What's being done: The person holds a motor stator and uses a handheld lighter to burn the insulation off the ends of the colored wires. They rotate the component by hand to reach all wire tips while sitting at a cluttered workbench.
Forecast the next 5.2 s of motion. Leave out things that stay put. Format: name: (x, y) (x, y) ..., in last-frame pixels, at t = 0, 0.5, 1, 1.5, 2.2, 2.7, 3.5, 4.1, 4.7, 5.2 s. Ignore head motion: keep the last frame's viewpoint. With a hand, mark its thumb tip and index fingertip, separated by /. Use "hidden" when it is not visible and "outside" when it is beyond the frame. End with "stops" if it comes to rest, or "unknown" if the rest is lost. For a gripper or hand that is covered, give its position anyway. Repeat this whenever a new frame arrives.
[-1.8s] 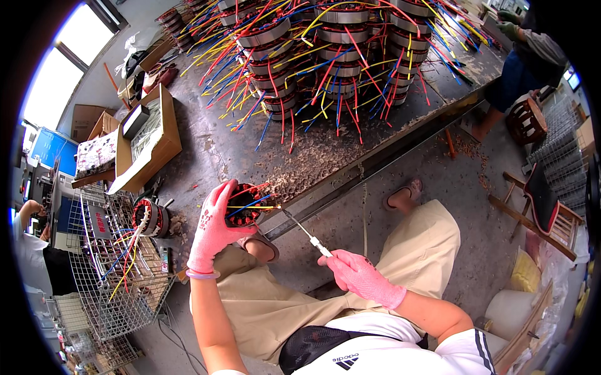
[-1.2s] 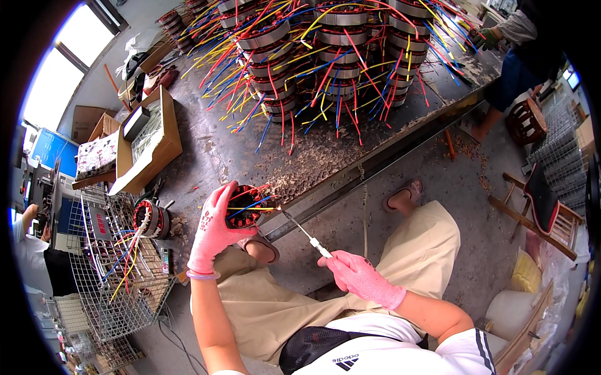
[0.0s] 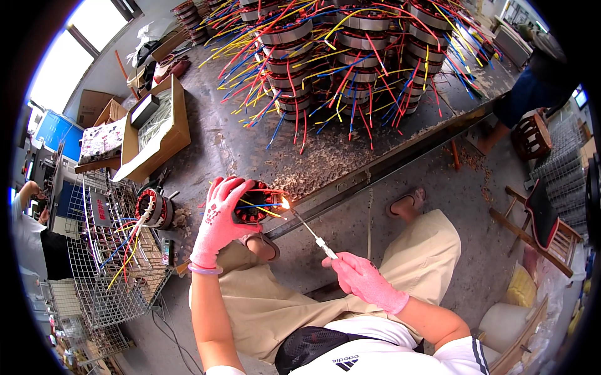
left hand: (254, 228)/(251, 182) (255, 229)/(252, 181) (257, 228)/(251, 182) (257, 228)/(252, 182) (257, 228)/(251, 182) (258, 228)/(250, 184) (258, 229)/(250, 184) (258, 230)/(249, 183) (257, 230)/(250, 183) (218, 217)/(212, 188)

